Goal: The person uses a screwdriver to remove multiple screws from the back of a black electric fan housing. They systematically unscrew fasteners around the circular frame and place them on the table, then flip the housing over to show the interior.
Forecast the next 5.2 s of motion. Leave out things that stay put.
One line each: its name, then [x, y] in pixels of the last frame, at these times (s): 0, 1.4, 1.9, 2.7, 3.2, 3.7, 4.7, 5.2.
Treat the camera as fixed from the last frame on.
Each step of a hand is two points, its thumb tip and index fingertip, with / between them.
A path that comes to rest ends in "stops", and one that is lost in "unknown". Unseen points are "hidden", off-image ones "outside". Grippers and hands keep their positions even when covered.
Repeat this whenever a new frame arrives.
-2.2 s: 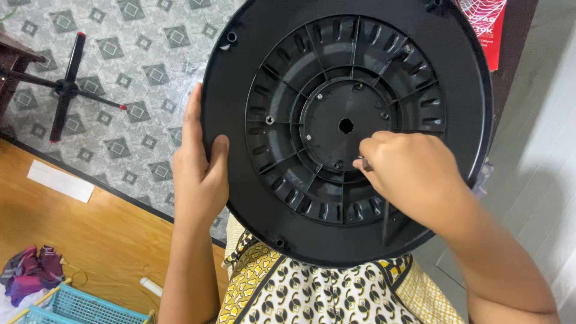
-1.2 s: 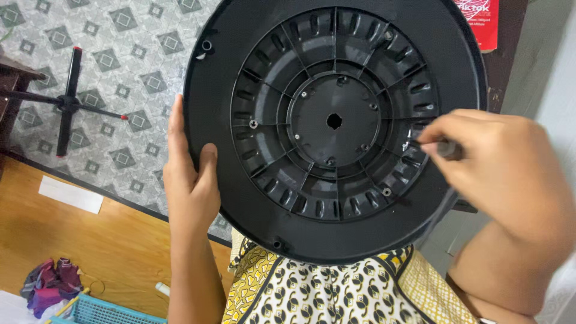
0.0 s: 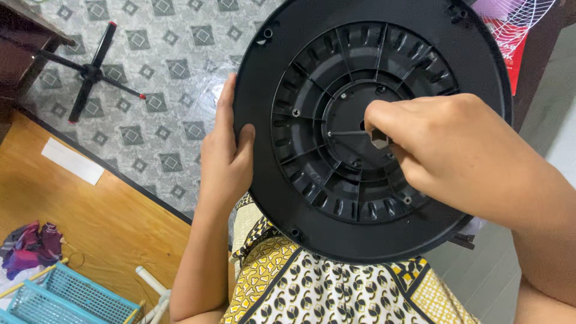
metal T-handle screwdriver: [371, 135] hidden hidden [330, 84] [313, 143] [357, 127] [315, 103] [324, 142]
left hand: [248, 130]/[226, 72] [279, 69]/[269, 19] [278, 62]/[269, 11] [274, 64]/[266, 13] [272, 65]/[262, 14] [270, 68]/[260, 18] [262, 69]/[248, 20] [262, 70]/[248, 22]
right hand: [400, 144]/[395, 135] [366, 159]/[368, 157] [354, 131]/[328, 111] [337, 118]/[348, 45] [348, 141]/[321, 102] [348, 176]/[361, 130] [357, 157]/[316, 119] [368, 150]/[323, 113]

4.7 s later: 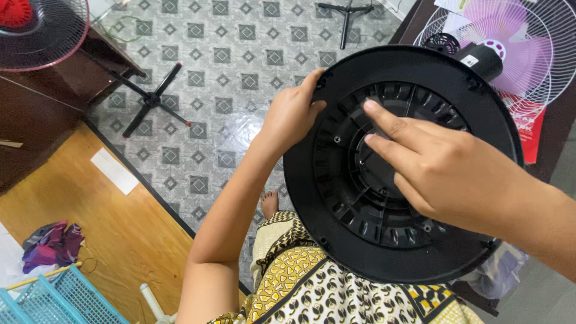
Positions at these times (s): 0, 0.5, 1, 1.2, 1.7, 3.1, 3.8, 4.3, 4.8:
metal T-handle screwdriver: [376, 128] [381, 156] [395, 138] [382, 155] [400, 131] [382, 131] [503, 151] [528, 242] [516, 231]
left hand: [322, 106]/[321, 69] [323, 106]/[321, 71] [325, 106]/[324, 70] [325, 107]/[324, 70] [325, 106]/[324, 71] [324, 107]/[323, 71] [322, 106]/[319, 71] [322, 114]/[319, 80] [361, 155]/[372, 142]
right hand: [403, 173]/[375, 139] [415, 166]/[384, 133] [413, 172]/[394, 147] [417, 169]/[386, 139] [411, 165]/[396, 143] [409, 161]/[385, 141] [540, 172]/[530, 167] [496, 227]/[526, 206] [490, 219]/[508, 192]

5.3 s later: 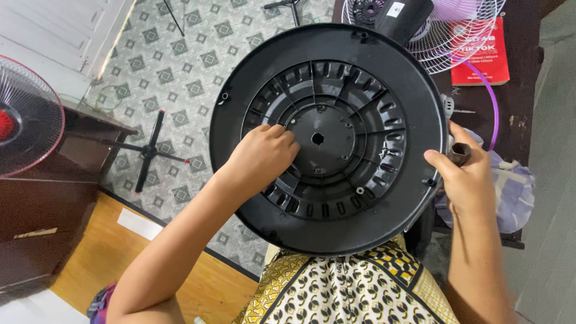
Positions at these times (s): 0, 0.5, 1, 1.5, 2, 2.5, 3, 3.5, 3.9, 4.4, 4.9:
round black plastic fan base: [318, 139] [321, 136] [319, 136] [317, 136] [300, 130] [293, 129] [296, 128] [295, 128] [295, 128] [291, 131] [297, 123]
metal T-handle screwdriver: [455, 160] [452, 162] [452, 163] [507, 140] [323, 102] [310, 92] [298, 122] [302, 106] [300, 104] [306, 105] [306, 79]
small silver screw: [293, 121] [293, 121] [293, 121] [293, 121] [293, 121] [292, 111] [287, 110] [286, 109] [286, 111] [291, 112] [293, 105]
left hand: [279, 157]/[286, 150] [334, 153]/[333, 145] [314, 135]/[330, 109] [232, 171]/[203, 137] [228, 168]/[197, 133] [227, 166]/[193, 130] [233, 168]/[198, 132] stops
right hand: [427, 155]/[438, 121] [426, 156]/[436, 123] [428, 158]/[438, 123] [427, 147]/[436, 114] [343, 103]/[319, 93] [329, 92]/[306, 86] [318, 131]/[294, 117] [322, 110]/[301, 100] [317, 106]/[299, 99] [322, 109]/[306, 101] [331, 76]/[317, 71]

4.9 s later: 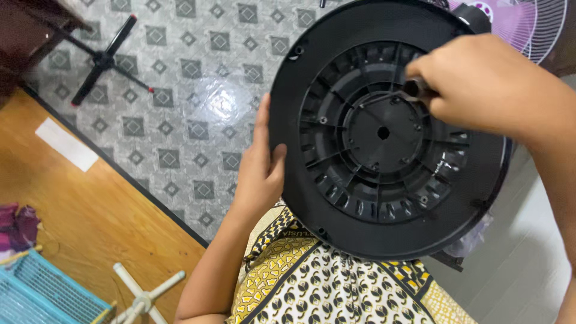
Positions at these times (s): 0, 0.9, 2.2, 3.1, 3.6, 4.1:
round black plastic fan base: [383, 132] [389, 139] [391, 141] [391, 136] [395, 142] [395, 143]
metal T-handle screwdriver: [407, 89] [391, 97] [390, 56] [408, 80] [417, 91] [414, 86]
small silver screw: [362, 105] hidden [374, 113] stops
left hand: [279, 152]/[259, 97] [285, 143]/[273, 89] [285, 143]/[275, 90] [287, 139]/[278, 84] [290, 139]/[283, 83] [288, 140]/[283, 84]
right hand: [441, 100]/[423, 87] [409, 114]/[393, 71] [408, 115]/[410, 95] [409, 111]/[414, 99] [428, 104]/[425, 69] [426, 88]/[425, 12]

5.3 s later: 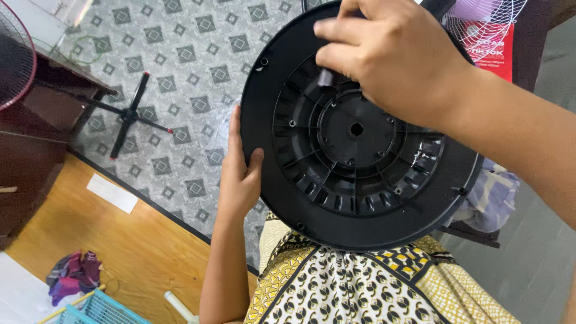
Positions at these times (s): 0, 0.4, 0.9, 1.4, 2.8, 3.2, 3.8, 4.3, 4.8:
metal T-handle screwdriver: [329, 72] [350, 48] [360, 53] [347, 62] [348, 54] [345, 52] [342, 69] [346, 59] [337, 72]
right hand: [354, 65]/[329, 55] [347, 79]/[344, 66] [373, 74]/[352, 63] [367, 73]/[349, 49] [359, 73]/[335, 56] [347, 81]/[341, 66] [354, 78]/[329, 67] [361, 92]/[320, 88] [350, 86]/[307, 64]

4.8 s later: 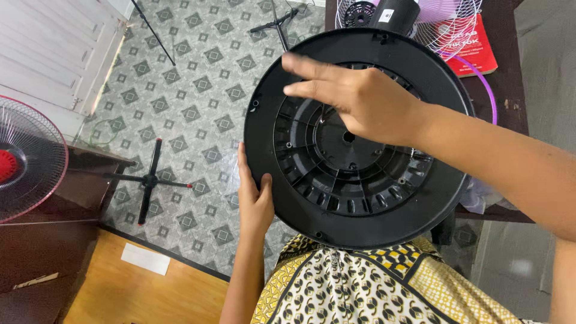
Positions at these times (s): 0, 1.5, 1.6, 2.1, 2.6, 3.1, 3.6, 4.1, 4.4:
round black plastic fan base: [348, 137] [349, 137] [349, 135] [350, 134] [345, 137] [328, 127] [311, 108] [263, 91] [260, 93]
metal T-handle screwdriver: [321, 90] [398, 133] [373, 143] [361, 137] [468, 147] [498, 226] [470, 210] [420, 187] [413, 172]
left hand: [268, 177]/[241, 142] [267, 176]/[240, 142] [267, 175]/[240, 140] [268, 176]/[242, 141] [262, 177]/[236, 140] [251, 167]/[227, 133] [235, 163]/[215, 129] [197, 167]/[167, 135] [202, 167]/[169, 135]
right hand: [335, 99]/[294, 90] [341, 96]/[341, 91] [332, 120]/[340, 116] [340, 116]/[344, 114] [431, 130]/[428, 120] [479, 195]/[473, 186] [451, 172]/[444, 170] [428, 140]/[411, 134] [386, 127]/[384, 119]

